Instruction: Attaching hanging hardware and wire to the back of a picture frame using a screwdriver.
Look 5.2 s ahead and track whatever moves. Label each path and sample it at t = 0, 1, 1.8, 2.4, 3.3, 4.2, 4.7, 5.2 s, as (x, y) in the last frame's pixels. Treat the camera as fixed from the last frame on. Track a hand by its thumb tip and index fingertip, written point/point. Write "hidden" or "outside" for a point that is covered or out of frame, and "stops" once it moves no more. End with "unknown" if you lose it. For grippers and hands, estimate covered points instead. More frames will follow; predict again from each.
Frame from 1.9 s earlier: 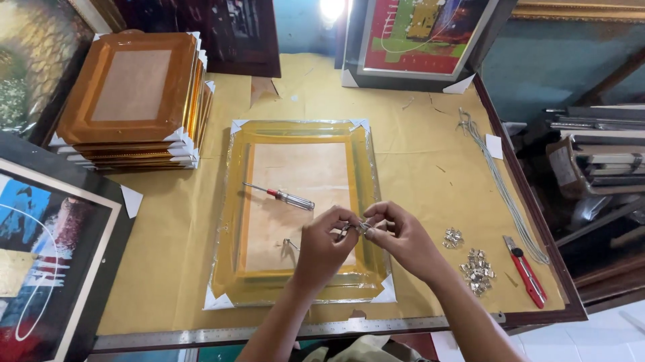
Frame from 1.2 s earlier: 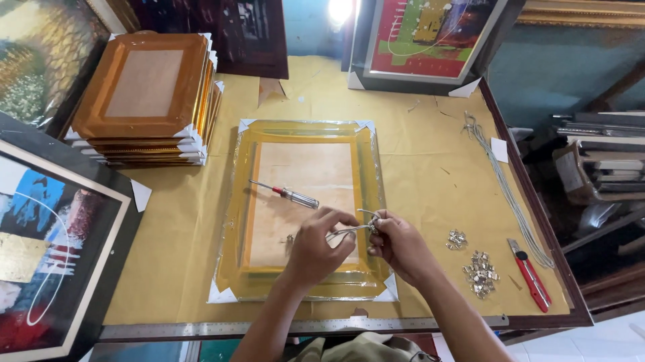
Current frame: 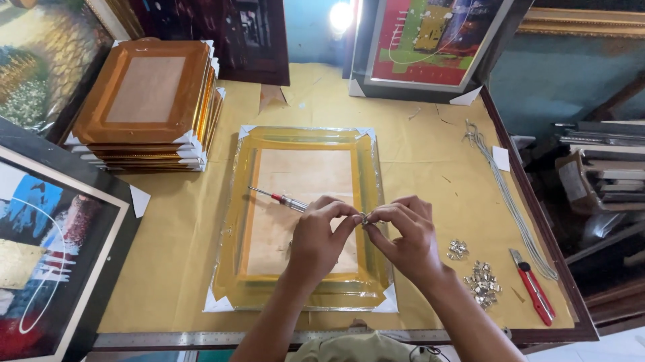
grey hanging cord: (343, 225) (351, 235) (343, 224) (340, 231) (341, 233) (337, 245) (333, 247) (325, 243)
left hand: (358, 218)/(358, 216) (362, 233)/(362, 229) (362, 216)/(362, 223) (361, 222)/(365, 220) (363, 234)/(359, 230) (357, 244)/(354, 240) (355, 240)/(354, 237) (346, 238)/(347, 236)
right hand: (367, 221)/(370, 222) (383, 226)/(400, 246) (374, 217)/(394, 209) (375, 221)/(391, 210) (371, 229)/(382, 213) (365, 238)/(374, 222) (365, 237)/(378, 225) (362, 241)/(372, 229)

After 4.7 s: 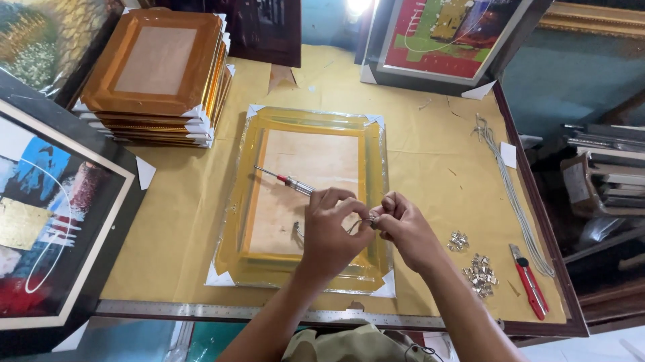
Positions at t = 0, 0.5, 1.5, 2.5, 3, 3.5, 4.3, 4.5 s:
grey hanging cord: (341, 229) (332, 226) (324, 222) (279, 209) (262, 219) (294, 221) (358, 204) (315, 218)
left hand: (363, 224)/(363, 221) (355, 222)/(356, 219) (319, 213)/(321, 212) (290, 233)/(286, 231) (309, 220)/(317, 226) (363, 225)/(364, 223) (256, 214)/(257, 215) (244, 212)/(242, 213)
right hand: (373, 222)/(386, 211) (369, 226)/(380, 215) (390, 205)/(401, 200) (315, 236)/(312, 228) (326, 227)/(322, 218) (376, 221)/(372, 214) (459, 185)/(454, 185) (463, 189)/(462, 188)

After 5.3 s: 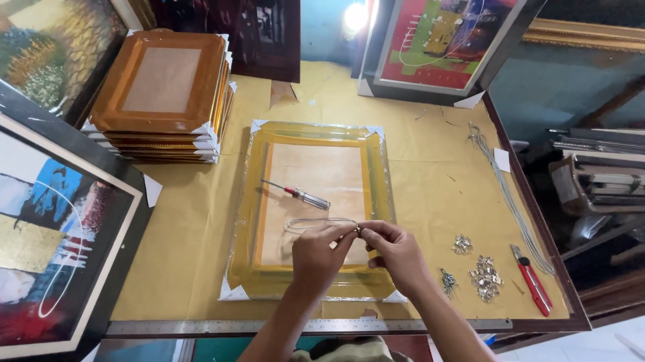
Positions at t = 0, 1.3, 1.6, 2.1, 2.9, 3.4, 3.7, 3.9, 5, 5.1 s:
small metal hanger clip: (358, 229) (376, 214) (370, 214) (363, 221) (355, 232) stops
left hand: (357, 233)/(357, 231) (375, 224)/(378, 211) (368, 215)/(370, 211) (357, 220)/(356, 223) (352, 233)/(352, 239) stops
right hand: (364, 234)/(359, 227) (382, 219)/(378, 213) (374, 219)/(374, 214) (370, 224)/(365, 223) (360, 238)/(358, 229) (360, 240)/(360, 230) (361, 242)/(360, 231) (359, 242)/(361, 232) (362, 239)/(362, 230) (363, 239)/(364, 231)

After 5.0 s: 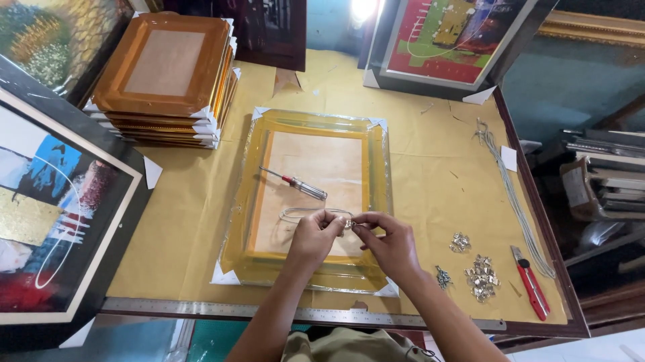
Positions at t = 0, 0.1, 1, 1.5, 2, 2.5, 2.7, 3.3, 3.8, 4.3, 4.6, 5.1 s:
small metal hanger clip: (350, 223) (351, 223) hidden hidden hidden hidden hidden (377, 278) (375, 244) (390, 225) (386, 220) (386, 225)
left hand: (345, 219)/(346, 227) (345, 220)/(346, 227) (339, 249)/(338, 241) (363, 306)/(363, 301) (368, 309)/(357, 311) (360, 313)/(358, 310) (363, 314)/(360, 315) (359, 327)/(359, 326) (371, 258)/(368, 249) (388, 227)/(384, 216) (381, 227)/(381, 216) (376, 230)/(372, 210)
right hand: (353, 229)/(353, 220) (354, 229)/(354, 221) (367, 236)/(367, 230) (382, 270)/(386, 271) (375, 316)/(377, 313) (395, 302)/(395, 304) (390, 294)/(394, 293) (378, 281)/(379, 277) (383, 252)/(378, 241) (397, 232)/(399, 212) (389, 225)/(392, 215) (395, 230)/(394, 215)

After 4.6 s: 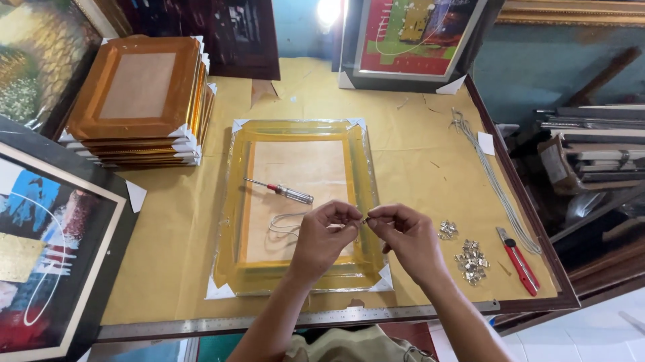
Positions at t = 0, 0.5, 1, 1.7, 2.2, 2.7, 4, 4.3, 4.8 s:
small metal hanger clip: (365, 219) (366, 225) (370, 232) (375, 237) (414, 242) (460, 237) (494, 222) (465, 224) hidden
left hand: (360, 226)/(360, 216) (355, 230)/(349, 211) (364, 234)/(360, 214) (371, 241)/(368, 218) (411, 248)/(407, 225) (460, 238)/(452, 220) (487, 226)/(487, 211) (432, 231)/(427, 210) (351, 258)/(351, 252)
right hand: (369, 224)/(371, 214) (374, 228)/(373, 214) (380, 237)/(373, 220) (376, 245)/(377, 228) (419, 255)/(415, 239) (460, 248)/(457, 232) (493, 220)/(520, 229) (467, 228)/(472, 219) (424, 231)/(420, 221)

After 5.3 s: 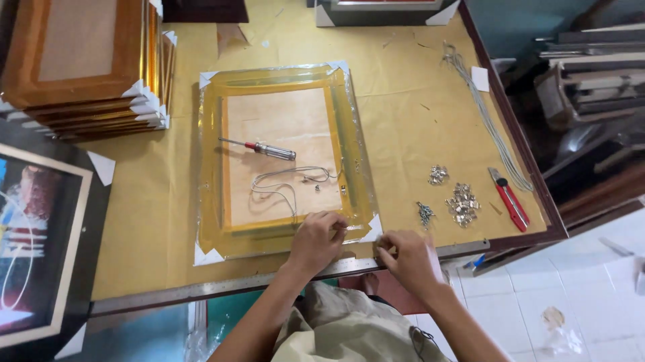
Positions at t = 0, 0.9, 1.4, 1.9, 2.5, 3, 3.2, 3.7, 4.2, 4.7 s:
small metal hanger clip: (343, 190) (343, 190) (343, 188) (354, 168) (340, 147) (345, 152) (343, 149) (351, 154) stops
left hand: (342, 234)/(345, 229) (341, 219)/(343, 214) (340, 196)/(342, 185) (351, 170)/(350, 163) (337, 148)/(334, 142) (339, 152)/(338, 145) (336, 150)/(335, 142) (342, 152)/(344, 143) (348, 154)/(345, 147) (340, 152)/(335, 133)
right hand: (378, 252)/(379, 247) (371, 267)/(374, 264) (379, 259)/(381, 251) (372, 172)/(367, 171) (354, 151)/(350, 141) (356, 147)/(349, 141) (357, 146)/(353, 140) (353, 150)/(351, 139) (353, 155)/(361, 147) (354, 154)/(348, 145)

